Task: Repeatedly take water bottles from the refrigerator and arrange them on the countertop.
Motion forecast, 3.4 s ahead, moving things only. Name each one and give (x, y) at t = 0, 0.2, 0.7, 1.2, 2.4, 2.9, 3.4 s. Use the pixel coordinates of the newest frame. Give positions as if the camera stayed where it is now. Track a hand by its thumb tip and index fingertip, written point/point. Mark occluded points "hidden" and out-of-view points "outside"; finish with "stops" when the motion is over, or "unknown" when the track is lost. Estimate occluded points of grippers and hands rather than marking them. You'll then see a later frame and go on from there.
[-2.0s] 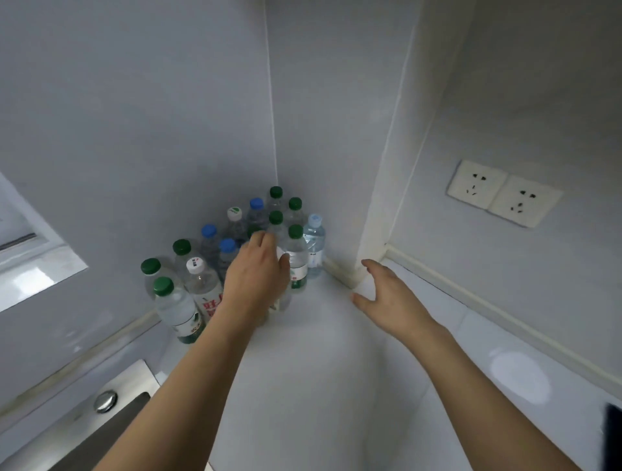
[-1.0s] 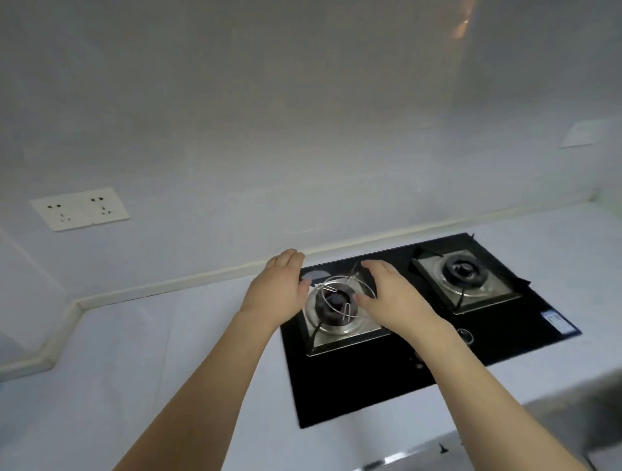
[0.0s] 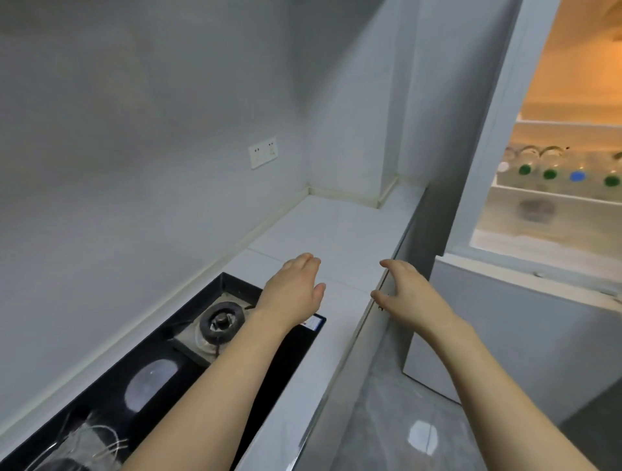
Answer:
green-capped water bottle with green and white label: (528, 160) (528, 160) (528, 160) (528, 160) (537, 150) (541, 151) (558, 139)
green-capped water bottle with green and white label: (551, 163) (551, 163) (551, 163) (551, 163) (557, 155) (581, 148) (593, 146)
left hand: (320, 279)/(317, 255) (340, 245)/(336, 225) (383, 202)/(382, 188) (485, 192)/(486, 179) (532, 167)/(521, 173) (538, 163)/(524, 166) (563, 125)/(552, 130)
right hand: (373, 290)/(381, 259) (390, 258)/(397, 233) (424, 214)/(434, 195) (512, 193)/(522, 181) (545, 172)/(550, 180) (590, 143)/(595, 155) (602, 126)/(616, 133)

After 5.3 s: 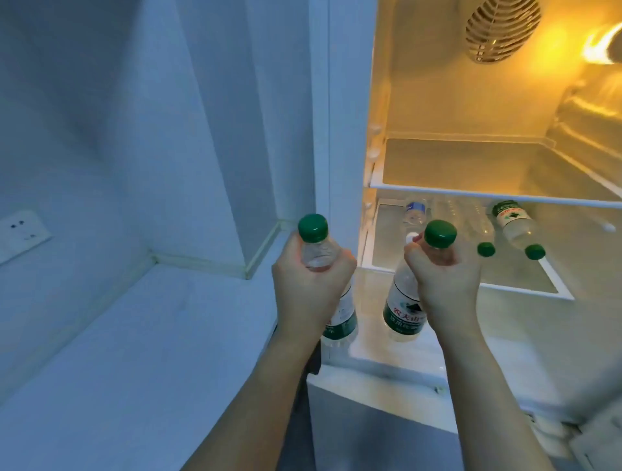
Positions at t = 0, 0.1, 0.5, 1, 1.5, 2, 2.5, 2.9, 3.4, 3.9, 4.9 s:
green-capped water bottle with green and white label: (330, 289) (301, 304) (88, 443) outside hidden hidden hidden hidden hidden hidden hidden
green-capped water bottle with green and white label: hidden (389, 297) (196, 420) outside hidden hidden hidden hidden hidden hidden hidden
left hand: (344, 254)/(333, 250) (311, 267)/(301, 264) (72, 400)/(57, 394) outside unknown

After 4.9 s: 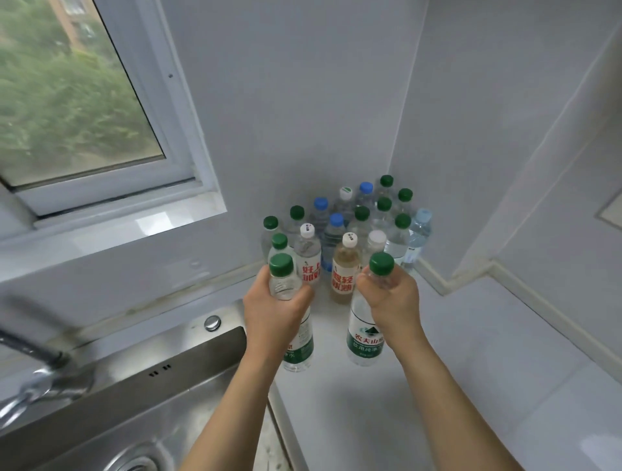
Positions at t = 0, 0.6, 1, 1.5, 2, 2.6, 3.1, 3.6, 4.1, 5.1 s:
green-capped water bottle with green and white label: (293, 319) (282, 286) (282, 279) (287, 284) (291, 281) (302, 294) (314, 308) hidden hidden hidden
green-capped water bottle with green and white label: (370, 315) (325, 281) (315, 273) (316, 279) (320, 283) (320, 283) (320, 283) hidden hidden hidden
left hand: (311, 284)/(301, 270) (299, 277)/(287, 269) (298, 271)/(282, 268) (299, 296)/(279, 267) (302, 293)/(281, 262) (319, 289)/(302, 261) (517, 387)/(524, 355) unknown
right hand: (357, 279)/(358, 272) (316, 262)/(321, 262) (310, 260)/(315, 257) (313, 278)/(323, 267) (323, 296)/(325, 289) (359, 301)/(369, 281) (570, 440)/(604, 409) unknown

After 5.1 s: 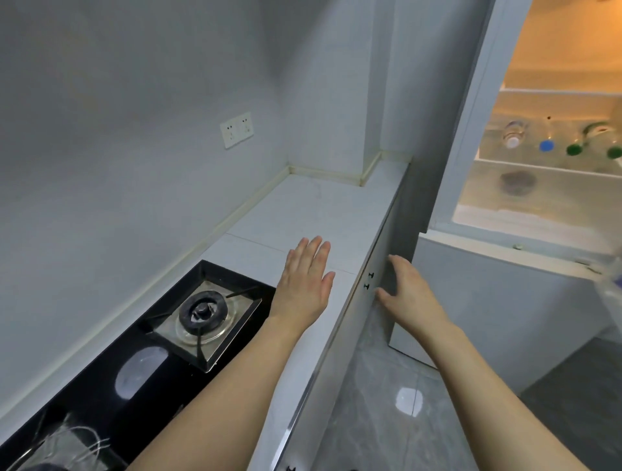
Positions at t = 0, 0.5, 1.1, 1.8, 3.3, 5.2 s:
white-capped water bottle with blue label: (514, 134) (514, 134) (514, 134) (514, 134) (528, 109) (467, 152)
blue-capped clear bottle without label: (547, 136) (547, 136) (547, 136) (547, 136) (596, 109) (527, 140)
left hand: (329, 273)/(322, 244) (356, 222)/(352, 199) (458, 187)/(458, 166) (518, 142)/(512, 129) (545, 95)/(536, 98) (466, 128)/(469, 135)
right hand: (377, 288)/(389, 256) (402, 237)/(417, 210) (493, 194)/(508, 177) (552, 140)/(564, 137) (596, 94)/(594, 106) (539, 106)/(533, 118)

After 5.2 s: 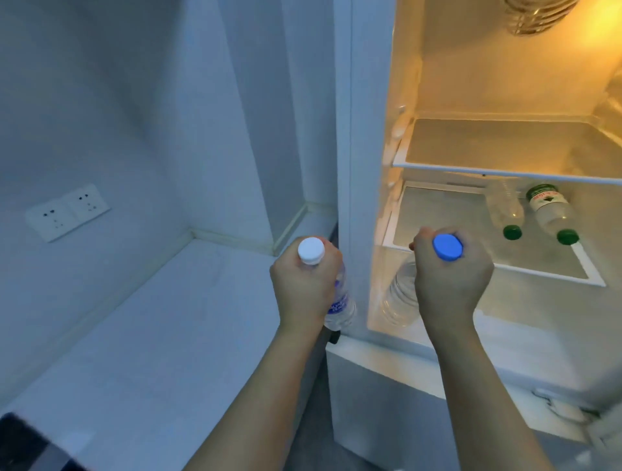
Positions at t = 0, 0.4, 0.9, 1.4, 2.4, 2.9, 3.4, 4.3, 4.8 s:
white-capped water bottle with blue label: (330, 289) (171, 343) outside hidden hidden hidden hidden hidden hidden
blue-capped clear bottle without label: (414, 286) (274, 307) outside outside hidden hidden hidden hidden hidden
left hand: (325, 252)/(327, 266) (155, 296)/(160, 301) outside unknown
right hand: (427, 229)/(425, 240) (265, 246)/(276, 265) outside unknown

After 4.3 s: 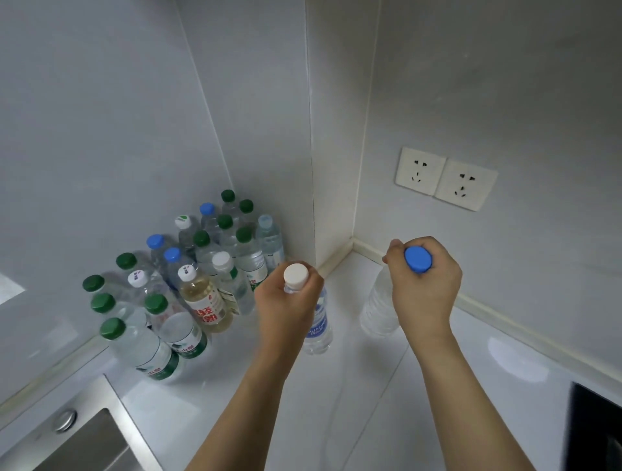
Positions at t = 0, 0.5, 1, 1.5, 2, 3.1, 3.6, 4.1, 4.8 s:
white-capped water bottle with blue label: (311, 313) (281, 282) (273, 272) (270, 267) (271, 268) (272, 273) (272, 273) hidden hidden
blue-capped clear bottle without label: (388, 298) (326, 273) (296, 257) (296, 255) (295, 253) (297, 266) (297, 266) hidden hidden
left hand: (316, 271)/(314, 274) (287, 257)/(287, 261) (279, 250)/(276, 246) (276, 249)/(265, 245) (276, 249)/(267, 247) (449, 280)/(440, 254) outside unknown
right hand: (396, 242)/(401, 261) (316, 232)/(323, 243) (281, 233)/(289, 240) (280, 230)/(288, 238) (289, 229)/(284, 232) (548, 318)/(560, 284) outside unknown

